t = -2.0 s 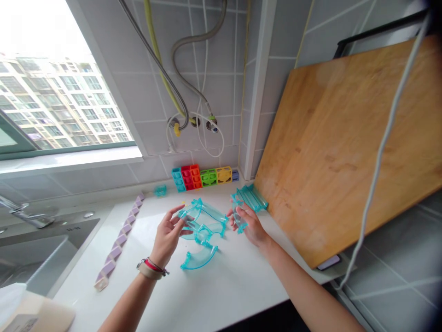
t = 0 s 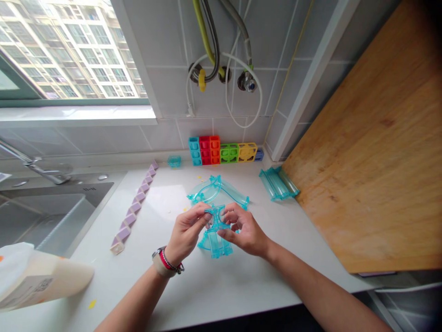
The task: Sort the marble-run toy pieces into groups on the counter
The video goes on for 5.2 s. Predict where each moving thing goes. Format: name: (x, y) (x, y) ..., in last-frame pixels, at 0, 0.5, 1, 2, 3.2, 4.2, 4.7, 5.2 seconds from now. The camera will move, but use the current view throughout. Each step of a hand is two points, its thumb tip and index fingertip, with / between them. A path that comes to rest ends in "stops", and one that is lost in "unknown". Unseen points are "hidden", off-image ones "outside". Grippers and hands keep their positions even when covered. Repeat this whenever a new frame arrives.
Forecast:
teal curved track piece: (221, 219) (230, 210) (231, 210) (244, 212) (304, 216) (304, 217) (309, 219) (309, 219)
teal curved track piece: (213, 219) (225, 212) (226, 211) (241, 214) (300, 220) (300, 219) (305, 222) (305, 222)
teal curved track piece: (215, 250) (215, 250) (215, 250) (215, 250) (215, 250) (215, 250) (215, 250) (226, 240)
teal curved track piece: (214, 242) (214, 242) (214, 242) (214, 242) (214, 242) (214, 242) (214, 242) (224, 218)
left hand: (212, 215)/(213, 225) (211, 209)/(218, 205) (222, 221)/(222, 208) (214, 214)/(216, 209) (219, 222)/(222, 226) (209, 209)/(210, 216) (202, 208)/(211, 219) (222, 246)/(230, 234)
right hand: (218, 235)/(223, 219) (229, 212)/(235, 203) (228, 214)/(235, 203) (245, 212)/(246, 197) (297, 207)/(301, 198) (299, 213)/(305, 210) (228, 228)/(226, 222) (234, 220)/(219, 211)

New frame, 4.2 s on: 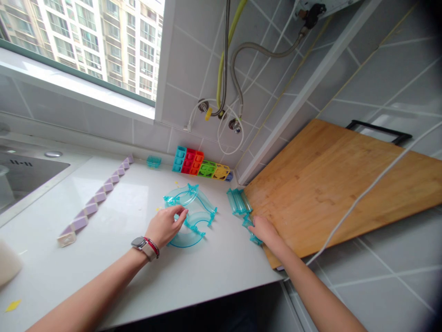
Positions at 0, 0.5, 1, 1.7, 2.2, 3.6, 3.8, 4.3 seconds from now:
teal curved track piece: (187, 241) (187, 241) (195, 241) (186, 221) (182, 223) (184, 230) (185, 230) (188, 225)
teal curved track piece: (199, 221) (199, 221) (201, 218) (219, 202) (214, 209) (204, 215) (201, 217) (194, 222)
left hand: (189, 211)/(186, 218) (186, 207)/(188, 220) (190, 246)/(199, 236) (189, 203)/(192, 204) (183, 201)/(189, 202) (190, 205)/(193, 212) (190, 205)/(194, 211) (186, 202)/(188, 205)
right hand: (251, 226)/(255, 225) (199, 230)/(199, 225) (203, 226)/(193, 215) (210, 204)/(213, 195) (203, 216)/(202, 205) (198, 223)/(200, 213) (198, 224)/(198, 214) (202, 216)/(197, 205)

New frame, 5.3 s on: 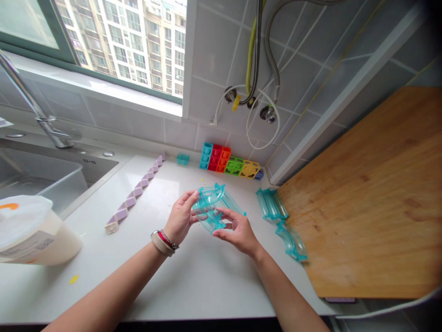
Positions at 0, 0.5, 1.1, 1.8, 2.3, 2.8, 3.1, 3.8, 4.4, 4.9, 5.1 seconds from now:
teal curved track piece: (208, 216) (217, 209) (236, 221) (238, 245) (250, 253) (273, 242) (275, 243) (281, 246) stops
teal curved track piece: (212, 218) (221, 206) (239, 220) (242, 244) (253, 252) (276, 240) (279, 241) (285, 243) stops
left hand: (202, 193)/(202, 193) (201, 195)/(207, 191) (228, 235)/(230, 219) (235, 262)/(233, 245) (236, 275)/(245, 259) (234, 259)/(237, 257) (234, 257)/(235, 257) (232, 252)/(233, 255) (221, 226)/(221, 228) (208, 211)/(208, 199) (203, 205)/(203, 200)
right hand: (214, 236)/(216, 210) (235, 215)/(231, 200) (254, 204)/(243, 200) (247, 282)/(244, 261) (262, 260)/(256, 259) (279, 250)/(276, 246) (278, 258)/(276, 251) (286, 255)/(284, 246) (227, 208)/(229, 194) (229, 213)/(229, 200) (232, 208)/(233, 198)

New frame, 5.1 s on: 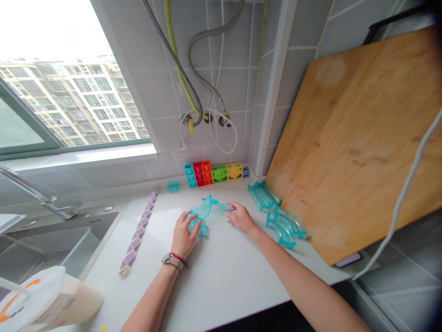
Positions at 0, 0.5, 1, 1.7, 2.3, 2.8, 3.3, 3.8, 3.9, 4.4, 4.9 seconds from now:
long teal track piece: (222, 206) (233, 212) (231, 224) (233, 214) (232, 210) (229, 212) (229, 208) (226, 208) (226, 208) (225, 209) (223, 209)
long teal track piece: (198, 208) (198, 211) (207, 207) (197, 203) (212, 205) (217, 210) stops
left hand: (200, 222)/(199, 217) (191, 220)/(195, 212) (195, 218)/(196, 212) (190, 214)/(188, 212) (202, 220)/(200, 224) (215, 230)/(210, 229) (215, 230)/(212, 230) (214, 229)/(209, 224) (214, 229)/(210, 223) stops
right hand: (226, 214)/(226, 205) (229, 210)/(228, 206) (222, 217)/(218, 211) (230, 203)/(226, 202) (234, 202)/(229, 197) (230, 206)/(229, 200) (223, 211)/(222, 205) (218, 215)/(217, 214) (218, 215)/(217, 215) (217, 216)/(218, 216) (221, 211)/(216, 211)

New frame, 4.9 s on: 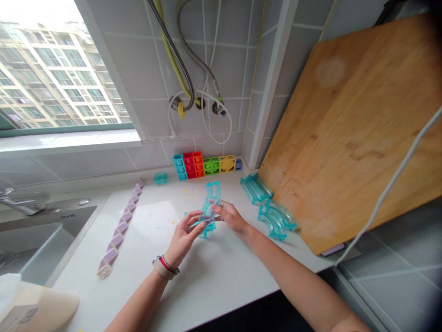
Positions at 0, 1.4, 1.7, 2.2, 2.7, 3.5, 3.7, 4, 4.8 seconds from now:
long teal track piece: (215, 203) (248, 204) stops
long teal track piece: (209, 203) (245, 210) stops
short teal curved track piece: (207, 230) (207, 230) (207, 230) (207, 230) (198, 230) (191, 222) (191, 223) (191, 219) (197, 216)
short teal curved track piece: (206, 212) (206, 212) (206, 212) (206, 212) (206, 214) (218, 202) (217, 205) (207, 213) (201, 213)
left hand: (206, 223)/(204, 216) (201, 221)/(203, 224) (198, 219)/(202, 222) (176, 211)/(179, 211) (186, 217)/(188, 214) (182, 211)/(183, 207) (182, 211)/(183, 205) (185, 213)/(185, 207) (185, 213)/(188, 206)
right hand: (213, 205)/(208, 204) (240, 204)/(246, 193) (229, 208)/(229, 203) (208, 215)/(202, 212) (213, 219)/(205, 207) (214, 205)/(218, 194) (214, 207)/(216, 200) (201, 220)/(205, 210) (197, 227)/(203, 203)

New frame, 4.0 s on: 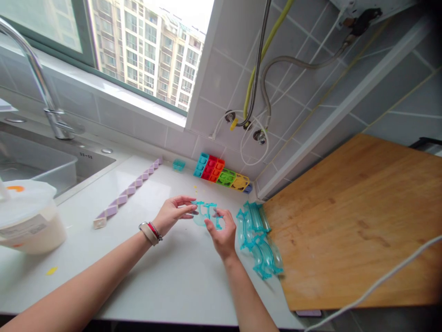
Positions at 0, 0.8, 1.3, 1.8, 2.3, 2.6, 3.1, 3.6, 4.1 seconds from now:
short teal curved track piece: (215, 217) (209, 214) (202, 205) (203, 207) (202, 207) (205, 206) (208, 206) (209, 205) (216, 214)
left hand: (197, 206)/(195, 201) (198, 206)/(199, 201) (191, 198)/(189, 199) (192, 199)/(190, 201) (192, 199)/(190, 201) (193, 199)/(191, 202) (188, 199)/(201, 210) (200, 209)/(202, 206) (207, 234)/(204, 222)
right hand: (208, 220)/(213, 213) (200, 224)/(213, 206) (211, 218)/(211, 207) (215, 214)/(209, 210) (210, 218)/(208, 210) (217, 214)/(212, 210) (226, 213)/(216, 211) (220, 210)/(221, 205) (210, 213)/(208, 210)

